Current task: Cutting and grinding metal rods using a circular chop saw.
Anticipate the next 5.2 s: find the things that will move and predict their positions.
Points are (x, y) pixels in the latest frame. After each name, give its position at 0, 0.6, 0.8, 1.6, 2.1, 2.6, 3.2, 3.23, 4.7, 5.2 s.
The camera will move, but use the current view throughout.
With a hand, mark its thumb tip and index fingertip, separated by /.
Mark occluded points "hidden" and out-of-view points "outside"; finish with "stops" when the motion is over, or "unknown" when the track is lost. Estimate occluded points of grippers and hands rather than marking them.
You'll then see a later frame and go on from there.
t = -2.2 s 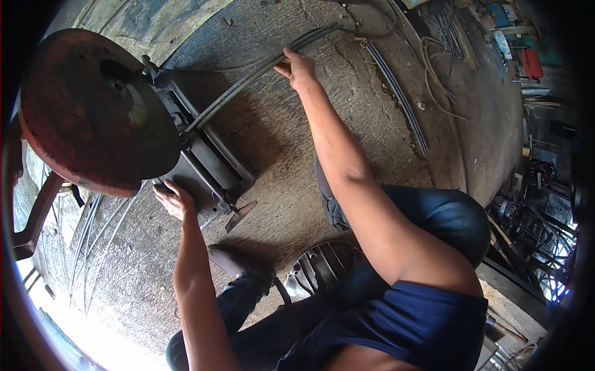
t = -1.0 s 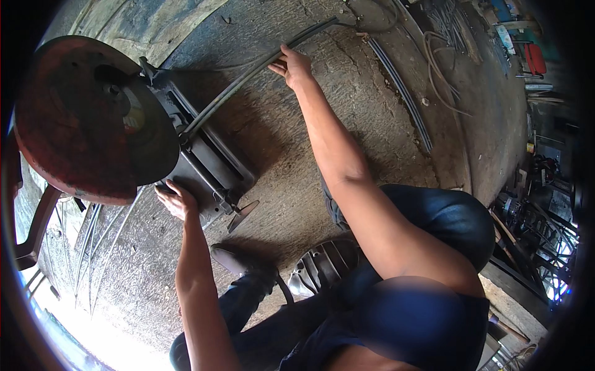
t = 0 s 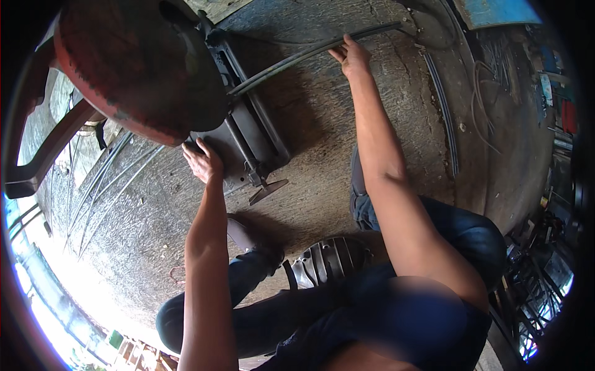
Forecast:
bundle of thin metal rods: (293, 60) (302, 56) (302, 55) (306, 54) (295, 61) (291, 61) (292, 62) (293, 61) stops
red circular chop saw: (139, 67) (139, 67) (139, 67) (139, 67) (139, 67) (139, 67) (139, 67) (139, 67) (139, 67) (162, 96)

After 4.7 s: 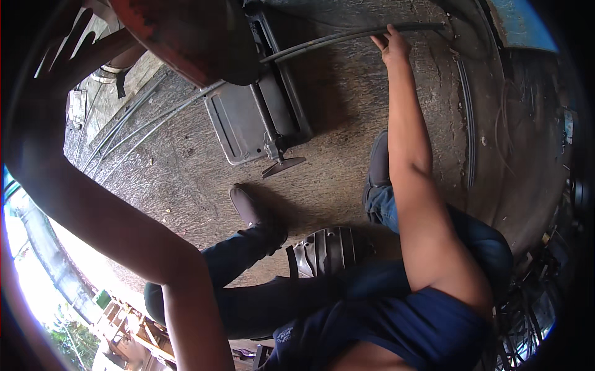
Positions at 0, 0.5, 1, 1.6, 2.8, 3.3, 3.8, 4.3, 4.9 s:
red circular chop saw: (191, 26) (193, 50) (214, 59) (221, 64) stops
right hand: (388, 25)/(385, 27) (388, 27)/(386, 28) (387, 26)/(385, 25) (386, 30)/(389, 43) (382, 27)/(388, 38) (384, 27)/(388, 39) (388, 26)/(387, 34) (388, 26)/(387, 34) (385, 26)/(387, 38)

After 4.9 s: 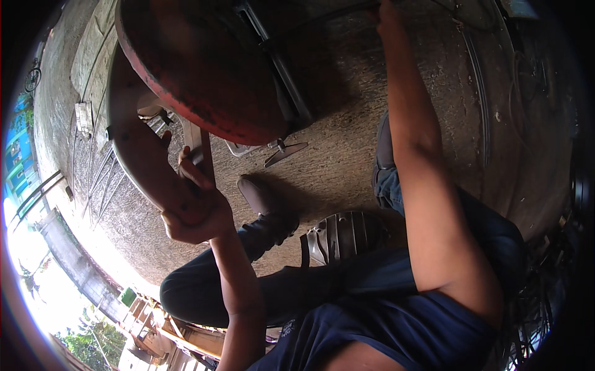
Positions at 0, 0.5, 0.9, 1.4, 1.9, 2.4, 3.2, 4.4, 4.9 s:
red circular chop saw: (200, 62) (199, 60) (197, 65) (199, 64) (199, 64) (198, 66) (198, 65) (188, 65) (188, 65)
left hand: (160, 215)/(173, 153) (159, 217)/(158, 160) (159, 215)/(174, 158) (161, 214)/(174, 154) (159, 214)/(171, 153) (161, 217)/(161, 159) (159, 213)/(176, 154) (148, 150)/(155, 127) (159, 137)/(167, 117)

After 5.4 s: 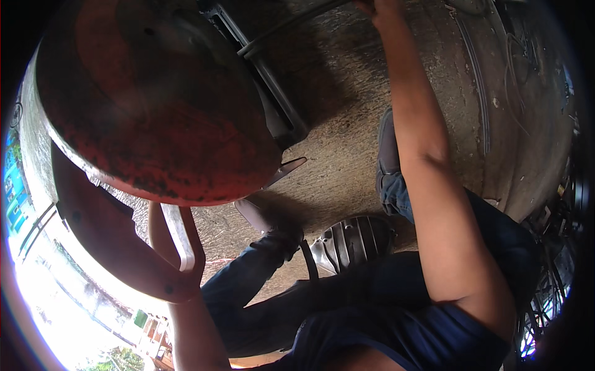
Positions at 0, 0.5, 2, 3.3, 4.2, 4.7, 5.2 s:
left hand: (150, 167)/(154, 143) (153, 164)/(158, 141) (141, 184)/(141, 157) (150, 186)/(145, 161) (159, 174)/(153, 150) stops

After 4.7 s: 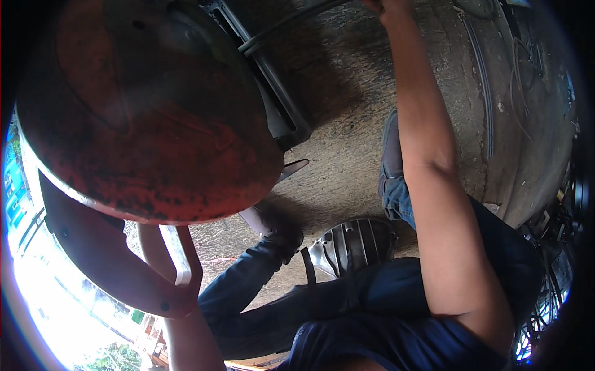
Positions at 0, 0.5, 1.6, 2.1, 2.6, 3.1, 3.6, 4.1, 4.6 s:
bundle of thin metal rods: (303, 14) (301, 14) (322, 10) (326, 11) (325, 8) (342, 4) (264, 35) (381, 1) (389, 2)
red circular chop saw: (151, 110) (151, 110) (150, 99) (158, 100) (159, 98) (168, 75) (129, 143) (169, 73) (169, 71)
left hand: (157, 175)/(150, 149) (157, 179)/(146, 152) (129, 242)/(111, 195) (139, 242)/(119, 194) (137, 241)/(119, 194) (159, 220)/(127, 186) (135, 252)/(95, 228) (148, 220)/(111, 186) (151, 216)/(114, 181)
right hand: outside outside outside outside outside outside (280, 9)/(293, 8) outside outside

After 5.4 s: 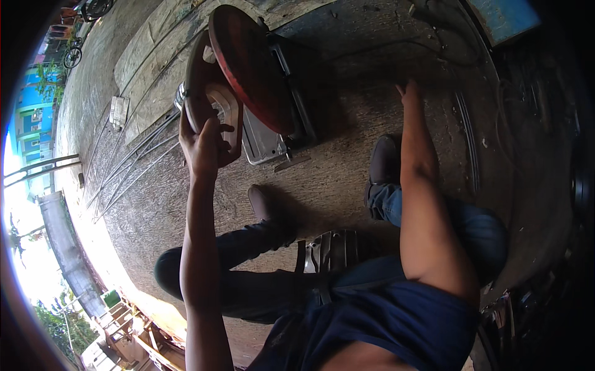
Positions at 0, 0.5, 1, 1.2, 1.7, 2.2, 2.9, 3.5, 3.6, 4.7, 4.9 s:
red circular chop saw: (249, 71) (258, 75) (251, 79) (252, 79) (257, 78) (238, 92) (256, 81) (273, 69) (271, 72) (257, 85) (262, 83)
metal vise screw handle: (291, 163) (307, 154) (290, 158) (294, 159) (298, 158) (285, 162) (293, 156) (304, 146) (304, 150) stops
left hand: (212, 119)/(199, 101) (225, 103)/(207, 81) (218, 106)/(205, 86) (215, 107)/(203, 90) (218, 106)/(205, 90) (204, 121)/(191, 107) (218, 107)/(205, 92) (217, 110)/(202, 92) (222, 106)/(206, 88) (220, 104)/(206, 85) (223, 102)/(209, 84)
right hand: (409, 74)/(406, 73) (302, 166)/(312, 142) (283, 158)/(295, 152) (298, 154)/(291, 155) (292, 163)/(297, 157) (287, 157)/(284, 157) (297, 156)/(295, 153) (293, 155)/(298, 149) (299, 152)/(302, 149) (303, 150)/(309, 152) (301, 157)/(307, 148)

